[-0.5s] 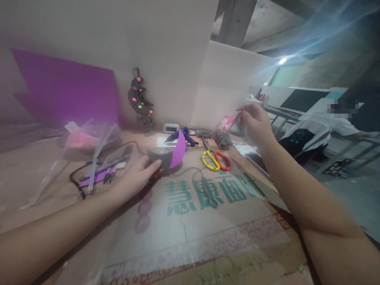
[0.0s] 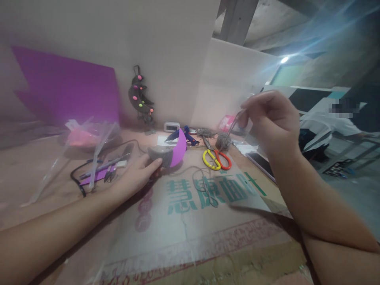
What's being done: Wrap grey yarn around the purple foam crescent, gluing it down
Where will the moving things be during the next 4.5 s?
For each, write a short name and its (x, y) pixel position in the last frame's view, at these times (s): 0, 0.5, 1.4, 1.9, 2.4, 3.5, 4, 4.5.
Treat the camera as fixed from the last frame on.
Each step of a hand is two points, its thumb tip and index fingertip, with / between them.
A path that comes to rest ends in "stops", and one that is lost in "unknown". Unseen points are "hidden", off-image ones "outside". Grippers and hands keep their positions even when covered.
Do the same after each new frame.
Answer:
purple foam crescent partly wrapped in yarn: (174, 156) (172, 154) (180, 168) (174, 160) (171, 154) stops
blue hot glue gun: (188, 135) (188, 135) (183, 135) (188, 145) (198, 166) (194, 169) stops
grey yarn bundle: (223, 142) (216, 141) (210, 140) stops

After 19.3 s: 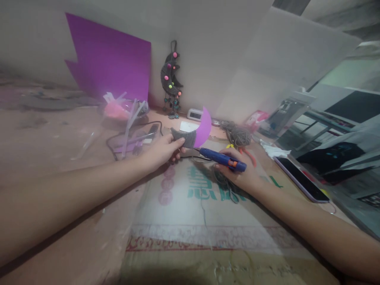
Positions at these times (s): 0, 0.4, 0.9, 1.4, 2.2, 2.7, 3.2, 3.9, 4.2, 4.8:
purple foam crescent partly wrapped in yarn: (197, 138) (198, 138) (198, 139) (198, 140) (199, 140) (203, 147) (199, 141) (197, 136) (199, 147) (200, 153)
blue hot glue gun: (223, 159) (223, 160) (223, 159) (224, 157) (245, 142) (226, 122) (201, 121) (206, 122) stops
left hand: (184, 140)/(182, 150) (185, 140)/(183, 150) (186, 141)/(183, 149) (185, 142)/(182, 149) (186, 142)/(182, 148) (190, 147)/(187, 152) (188, 142)/(183, 147) (188, 142)/(184, 144) (188, 148)/(191, 141) (190, 148)/(190, 147)
right hand: (216, 165)/(218, 158) (216, 166)/(218, 160) (216, 165)/(219, 158) (216, 164)/(219, 156) (237, 147)/(234, 150) (216, 131)/(215, 126) (204, 127)/(205, 126) (192, 163)/(191, 167) (203, 153)/(200, 158) (234, 135)/(236, 141)

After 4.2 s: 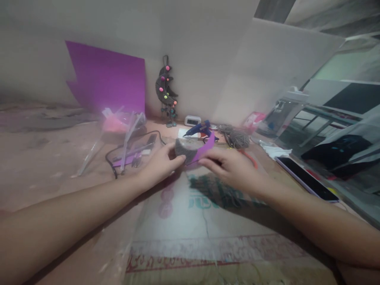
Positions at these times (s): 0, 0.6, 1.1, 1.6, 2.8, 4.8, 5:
purple foam crescent partly wrapped in yarn: (196, 154) (198, 160) (202, 165) (203, 163) (200, 160) (198, 165) (199, 165)
left hand: (186, 157)/(189, 149) (187, 157)/(188, 155) (188, 161)/(189, 161) (188, 157)/(188, 157) (186, 154)/(188, 153) unknown
right hand: (200, 162)/(198, 166) (230, 140)/(233, 146) (230, 137)/(224, 135) (209, 156)/(203, 151) (209, 152)/(212, 160) (203, 164)/(207, 173) (203, 165)/(206, 173)

